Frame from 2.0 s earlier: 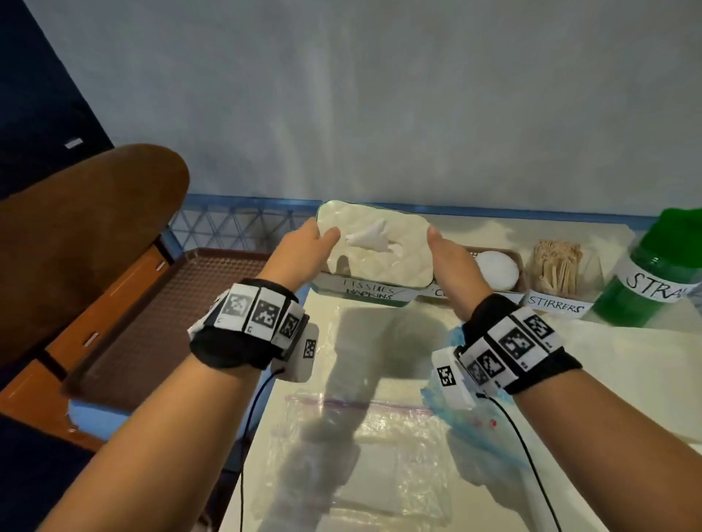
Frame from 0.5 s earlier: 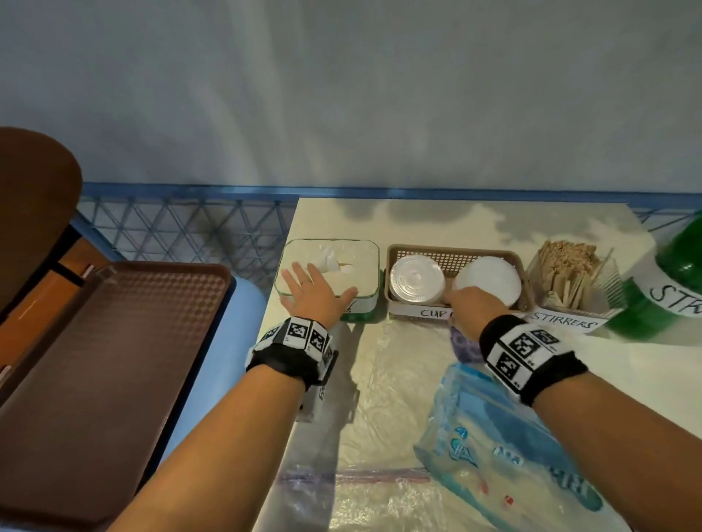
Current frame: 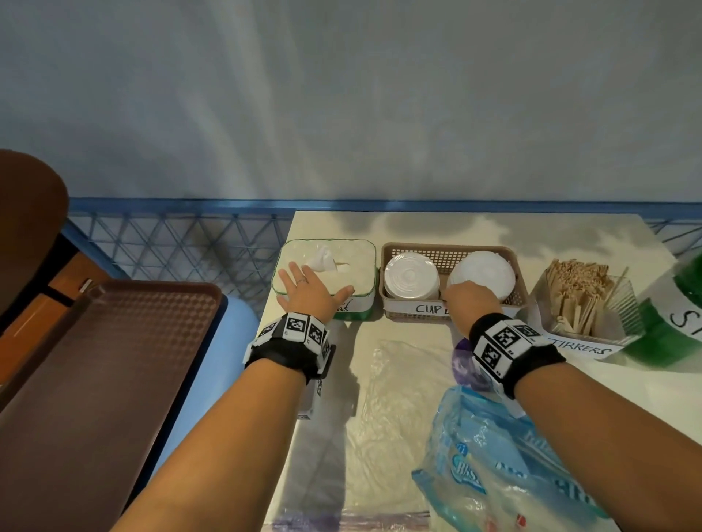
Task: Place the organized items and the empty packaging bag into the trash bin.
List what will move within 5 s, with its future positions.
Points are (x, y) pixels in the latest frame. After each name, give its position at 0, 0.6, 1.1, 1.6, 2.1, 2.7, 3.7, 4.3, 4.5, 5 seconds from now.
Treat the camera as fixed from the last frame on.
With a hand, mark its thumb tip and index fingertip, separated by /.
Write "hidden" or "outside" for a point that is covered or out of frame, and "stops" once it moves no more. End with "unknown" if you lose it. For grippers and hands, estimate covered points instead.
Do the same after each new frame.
clear container of wooden stirrers: (581, 307) (581, 307) (575, 307) (567, 301) (550, 274) (553, 271) (557, 278) stops
jar of green straws: (675, 316) (675, 316) outside (697, 288) (669, 266) (674, 264) (671, 275) stops
blue printed tissue packaging bag: (499, 466) (499, 466) (499, 466) (499, 466) (499, 466) (499, 466) (466, 430) (316, 378) (201, 401) (170, 460)
left hand: (350, 287)/(301, 266) (400, 270)/(381, 234) (563, 363)/(578, 337) (570, 322)/(571, 321) (559, 289)/(558, 286) (564, 290)/(562, 285) (511, 491)/(431, 421) (337, 495)/(336, 484) (179, 525)/(189, 520) outside
right hand: (450, 305)/(450, 301) (481, 268)/(473, 259) outside outside (687, 269)/(675, 265) (686, 273)/(686, 253) (528, 525)/(526, 452) outside/(351, 494) outside/(308, 516) outside

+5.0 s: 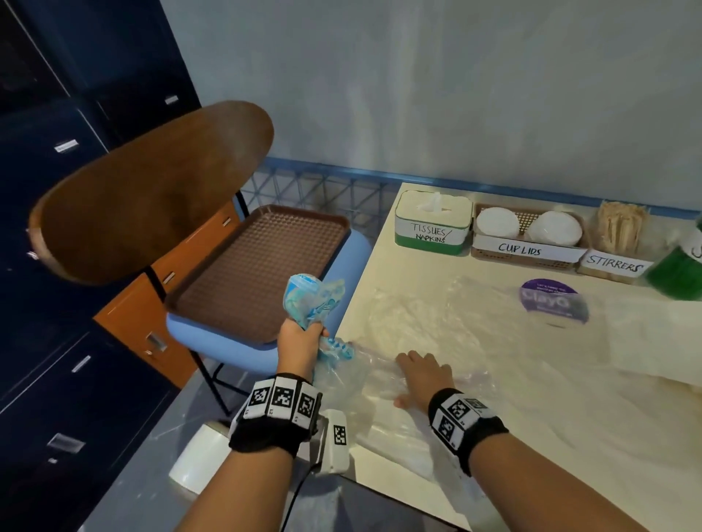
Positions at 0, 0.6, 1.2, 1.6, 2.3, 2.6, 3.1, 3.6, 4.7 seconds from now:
blue printed tissue packaging bag: (315, 307) (361, 292) (384, 272) (404, 271) (398, 270) (433, 280) (475, 286) (463, 292) (462, 289)
clear zip bag: (400, 406) (445, 324) (502, 258) (529, 247) (528, 232) (561, 248) (643, 307) (700, 323) outside
thin clear plastic bag: (422, 318) (422, 318) (422, 318) (422, 318) (484, 327) (490, 323) (545, 374) (538, 371) (543, 350)
clear plastic wrapper: (581, 400) (581, 400) (581, 400) (581, 400) (581, 400) (581, 400) (581, 400) (611, 392) (597, 265)
left hand: (317, 326)/(323, 328) (387, 286)/(387, 290) (454, 283)/(446, 280) (490, 286)/(467, 287) (472, 281)/(463, 275) (515, 309)/(506, 291) (564, 318)/(520, 307) (566, 335)/(525, 325) (644, 380)/(596, 350)
right hand: (394, 398)/(398, 360) (430, 318)/(434, 313) (437, 306)/(465, 276) (454, 309)/(445, 310) (520, 331)/(513, 332) (502, 295)/(494, 283) (646, 391)/(662, 376) (653, 421)/(641, 405) (596, 296)/(594, 283)

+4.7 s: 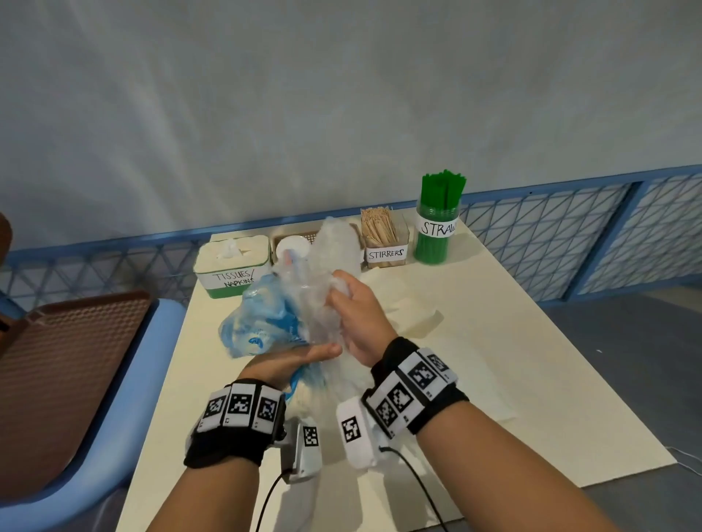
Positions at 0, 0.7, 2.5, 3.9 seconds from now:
blue printed tissue packaging bag: (261, 322) (175, 344) hidden hidden
clear zip bag: (298, 287) (211, 303) hidden hidden
thin clear plastic bag: (327, 351) (233, 336) hidden hidden
clear plastic wrapper: (329, 269) (250, 318) hidden hidden
left hand: (351, 352)/(347, 337) (234, 346)/(232, 334) unknown
right hand: (319, 297)/(308, 289) (200, 415)/(229, 349) unknown

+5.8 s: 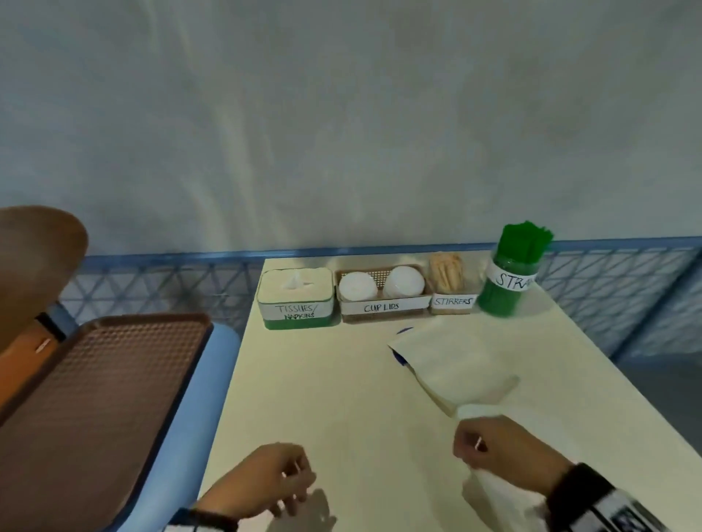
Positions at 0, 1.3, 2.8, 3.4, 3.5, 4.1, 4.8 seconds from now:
white paper takeout box: (452, 362) (371, 463) (341, 472) (348, 468) stops
white paper takeout box: (516, 461) (516, 461) (516, 461) (512, 479) (526, 488) (483, 446) (458, 444)

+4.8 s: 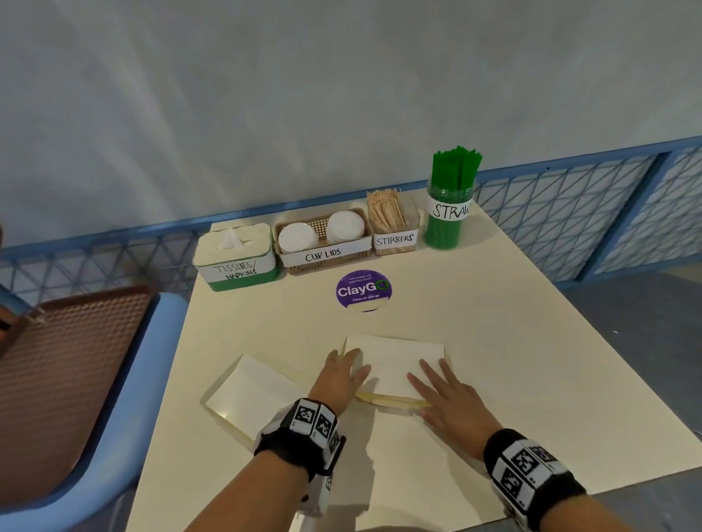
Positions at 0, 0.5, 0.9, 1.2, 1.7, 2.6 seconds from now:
white paper takeout box: (252, 399) (252, 399) (272, 405) (276, 404) (173, 422) outside
white paper takeout box: (395, 370) (398, 393) (369, 375) (337, 371) (275, 369) outside
left hand: (368, 369)/(359, 344) (341, 362)/(346, 336) (230, 393)/(184, 399) (238, 418)/(233, 420) (150, 456)/(154, 444) outside
right hand: (420, 395)/(414, 386) (408, 397)/(416, 342) (383, 376)/(394, 350) (351, 373)/(361, 348) (280, 375)/(290, 359) outside

